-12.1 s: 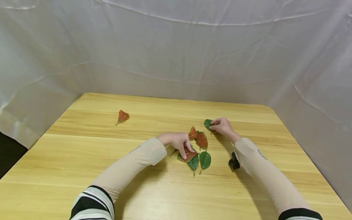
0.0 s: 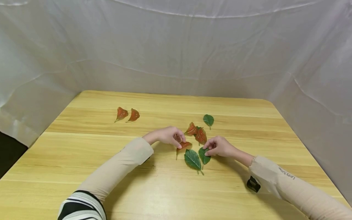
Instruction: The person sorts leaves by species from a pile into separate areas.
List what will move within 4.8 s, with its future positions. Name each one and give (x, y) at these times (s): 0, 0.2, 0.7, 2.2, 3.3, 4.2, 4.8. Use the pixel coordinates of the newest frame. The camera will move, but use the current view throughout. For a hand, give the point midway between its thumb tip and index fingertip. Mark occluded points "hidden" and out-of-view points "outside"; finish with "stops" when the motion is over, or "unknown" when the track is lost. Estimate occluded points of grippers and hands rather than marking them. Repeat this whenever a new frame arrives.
green leaf: (205, 155) (206, 155) (208, 155) (215, 148) (221, 122) stops
right hand: (205, 152) (206, 152) (208, 152) (214, 146) (223, 122) stops

